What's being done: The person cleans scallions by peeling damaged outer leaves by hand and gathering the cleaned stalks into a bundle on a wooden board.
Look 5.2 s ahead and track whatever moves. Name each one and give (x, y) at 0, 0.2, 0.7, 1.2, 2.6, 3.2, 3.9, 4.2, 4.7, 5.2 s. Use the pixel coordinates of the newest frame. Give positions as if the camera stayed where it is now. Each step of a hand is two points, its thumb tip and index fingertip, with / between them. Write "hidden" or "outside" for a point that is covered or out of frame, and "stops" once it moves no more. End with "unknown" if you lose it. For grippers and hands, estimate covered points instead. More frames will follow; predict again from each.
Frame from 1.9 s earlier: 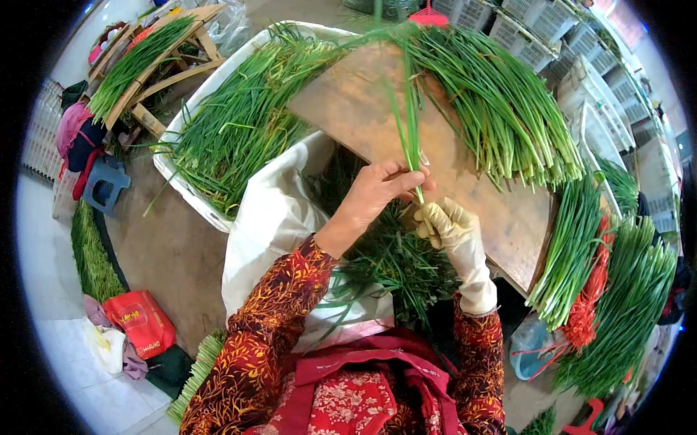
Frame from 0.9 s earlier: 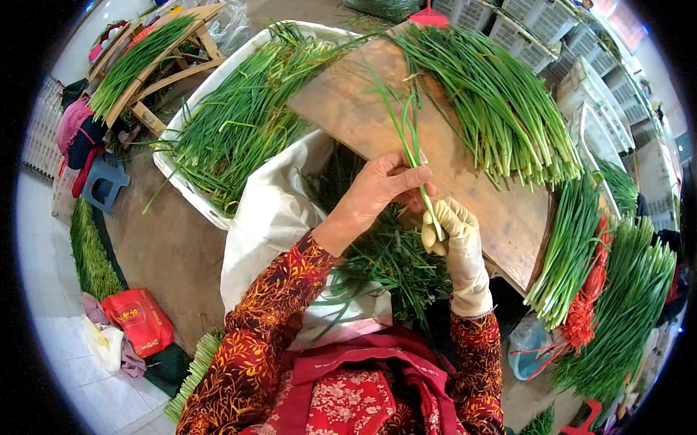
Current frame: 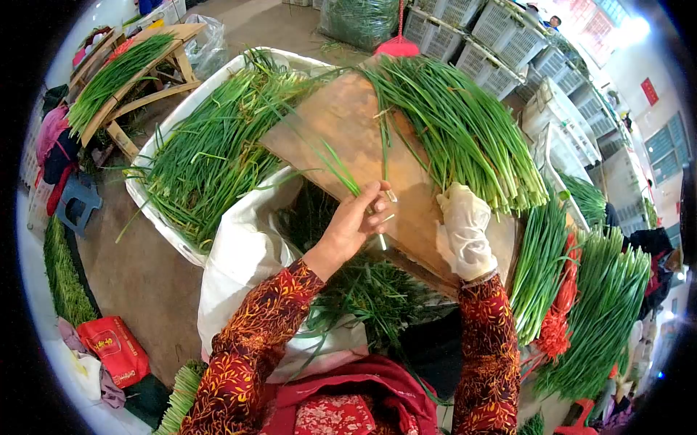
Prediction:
bunch of scallions: (351, 185) (344, 183) (366, 183) (353, 200) (337, 192) (281, 145) (357, 207) (360, 211) (358, 208) (354, 202)
left hand: (374, 184)/(386, 189) (363, 178)/(376, 183) (396, 189)/(403, 195) (387, 212)/(387, 213) (371, 208)/(369, 214) (312, 145)/(323, 157) (388, 222)/(386, 215) (387, 226)/(386, 223) (389, 226)/(384, 225) (376, 218)/(382, 219)
right hand: (442, 199)/(450, 202) (440, 213)/(446, 211) (483, 205)/(491, 202) (405, 207)/(402, 204) (380, 224)/(387, 215) (391, 301)/(390, 273) (377, 251)/(385, 256) (398, 223)/(397, 225) (396, 224)/(400, 213) (390, 216)/(390, 209)

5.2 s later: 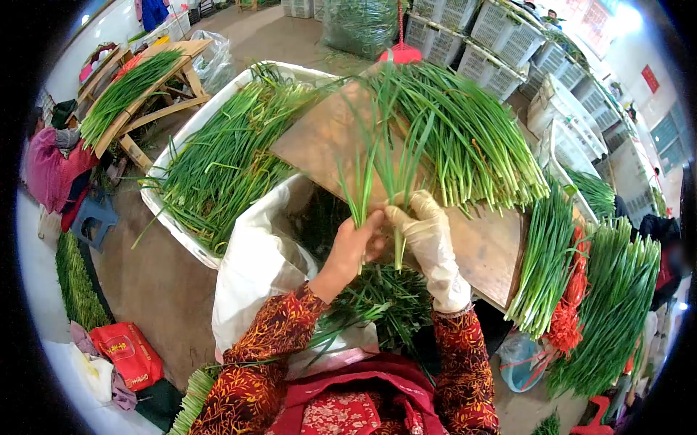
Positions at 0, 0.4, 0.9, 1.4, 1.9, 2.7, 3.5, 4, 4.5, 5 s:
bunch of scallions: (359, 201) (377, 190) (361, 163) (297, 152) (366, 184) (378, 197) (302, 163) (385, 189) (345, 178) (369, 192)
single scallion stalk: (400, 196) (405, 206) (382, 181) hidden hidden hidden hidden hidden hidden hidden
left hand: (380, 215)/(386, 217) (392, 207)/(399, 217) (387, 182)/(396, 194) (328, 152)/(341, 156) (392, 194)/(395, 195) (403, 211)/(404, 214) (326, 158)/(336, 162) (406, 205)/(407, 209) (376, 185)/(380, 184) (400, 209)/(400, 207)
right hand: (392, 212)/(393, 206) (395, 226)/(397, 213) (406, 275)/(404, 265) (435, 212)/(440, 203) (432, 206)/(439, 200) (412, 214)/(415, 210) (436, 202)/(447, 213) (398, 257)/(410, 260) (445, 202)/(454, 206) (414, 202)/(415, 204)

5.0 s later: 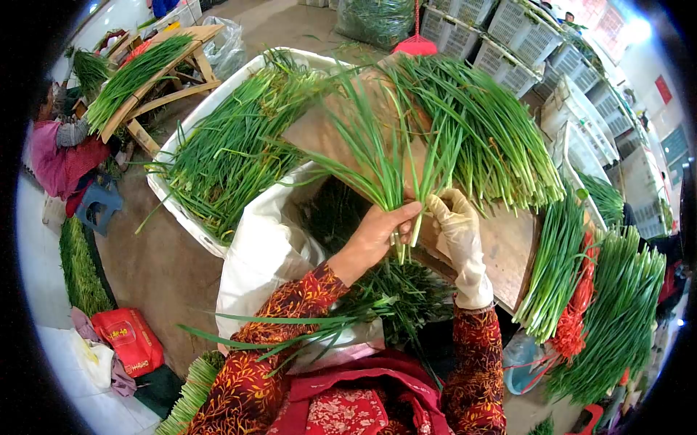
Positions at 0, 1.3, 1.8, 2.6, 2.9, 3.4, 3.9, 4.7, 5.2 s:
bunch of scallions: (386, 185) (335, 157) (386, 186) (388, 170) (384, 172) (308, 146) (307, 138) (391, 184) (394, 190)
left hand: (418, 204)/(417, 202) (372, 167)/(380, 163) (417, 209)/(417, 211) (413, 192)/(417, 198) (406, 186)/(414, 190) (355, 141)/(357, 132) (349, 133)/(355, 130) (424, 214)/(423, 212) (423, 221)/(425, 210)
right hand: (432, 198)/(432, 199) (453, 206)/(451, 214) (435, 204)/(431, 206) (414, 248)/(422, 242) (431, 201)/(425, 195) (412, 296)/(416, 273) (449, 187)/(462, 188) (433, 208)/(430, 206) (433, 209)/(429, 210)

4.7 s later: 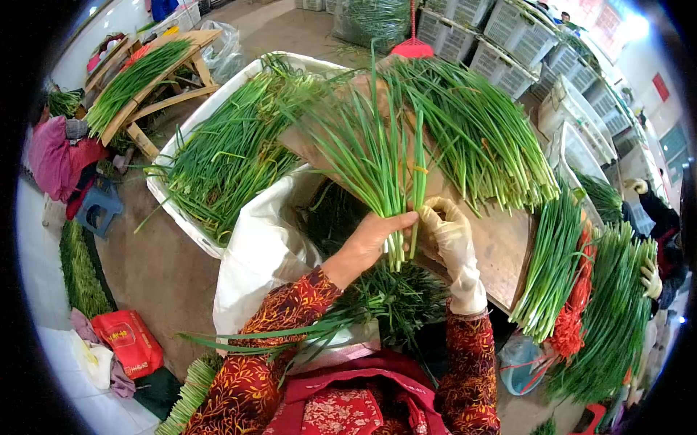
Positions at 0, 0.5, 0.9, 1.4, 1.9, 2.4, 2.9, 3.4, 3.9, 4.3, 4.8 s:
bunch of scallions: (383, 185) (386, 190) (379, 187) (383, 192) (367, 185) (327, 168) (378, 190) (380, 190) (373, 177) (367, 178) (365, 187)
left hand: (415, 214)/(416, 212) (415, 220)/(417, 210) (409, 219)/(412, 216) (411, 226)/(414, 225) (387, 213)/(398, 215) (372, 174)/(376, 174) (413, 222)/(410, 215) (411, 219)/(415, 221) (395, 201)/(396, 199) (395, 203)/(402, 199) (386, 216)/(397, 204)
right hand: (424, 208)/(422, 206) (425, 209)/(421, 209) (429, 211)/(428, 213) (426, 166)/(434, 163) (421, 335)/(417, 332) (462, 189)/(472, 191) (422, 237)/(420, 241) (415, 221)/(419, 215) (365, 303)/(371, 299) (431, 219)/(426, 216) (423, 308)/(426, 281)

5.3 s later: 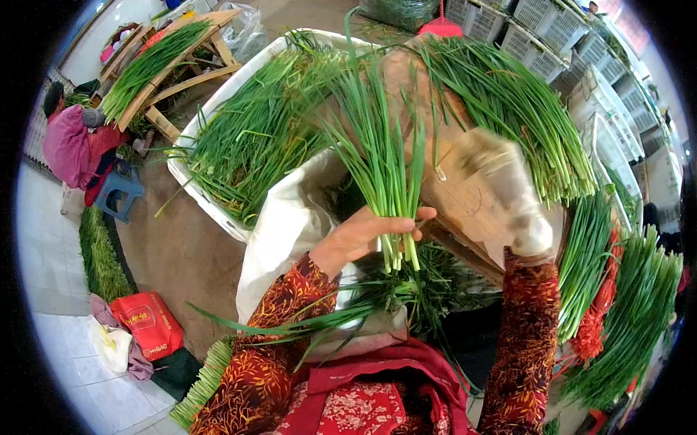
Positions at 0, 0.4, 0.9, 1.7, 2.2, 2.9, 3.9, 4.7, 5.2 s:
bunch of scallions: (390, 183) (391, 178) (416, 167) (415, 144) (426, 150) (418, 149) (358, 116) (398, 143) (415, 158)
left hand: (411, 222)/(420, 198) (412, 205)/(426, 192) (445, 192)/(455, 172) (448, 168)/(448, 176) (455, 177)/(457, 176) (459, 178)/(458, 173) (399, 123)/(401, 116) (433, 157)/(441, 154) (455, 183)/(455, 179)
right hand: (467, 143)/(456, 140) (466, 306)/(470, 283) (478, 225)/(466, 217) (507, 177)/(508, 181) (472, 211)/(471, 209) (473, 206)/(465, 211) (448, 264)/(451, 247) (510, 172)/(515, 168) (460, 216)/(465, 212)

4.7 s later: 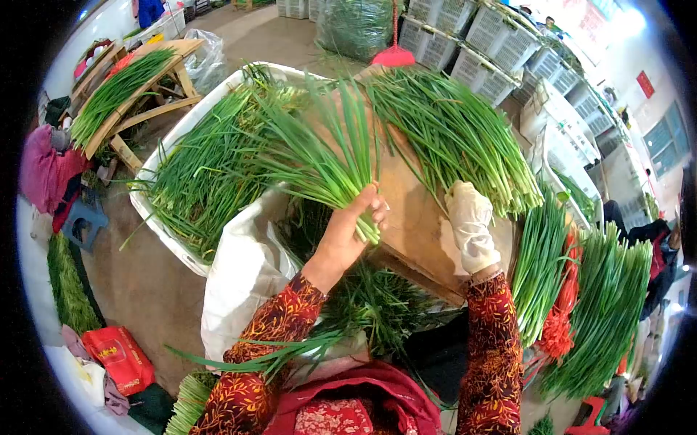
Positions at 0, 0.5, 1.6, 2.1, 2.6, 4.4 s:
bunch of scallions: (338, 179) (355, 191) (301, 167) (306, 171) (349, 214) (341, 231)
single scallion stalk: hidden hidden (418, 176) (378, 212) (410, 213) hidden
left hand: (370, 190)/(378, 186) (393, 212)/(394, 208) (331, 167)/(344, 156) (343, 178)/(348, 179) (390, 239)/(395, 235) (370, 269)/(372, 267)
right hand: (451, 196)/(457, 191) (400, 243)/(406, 238) (441, 225)/(447, 221) (405, 271)/(408, 267) (417, 242)/(411, 245) (383, 231)/(382, 214)

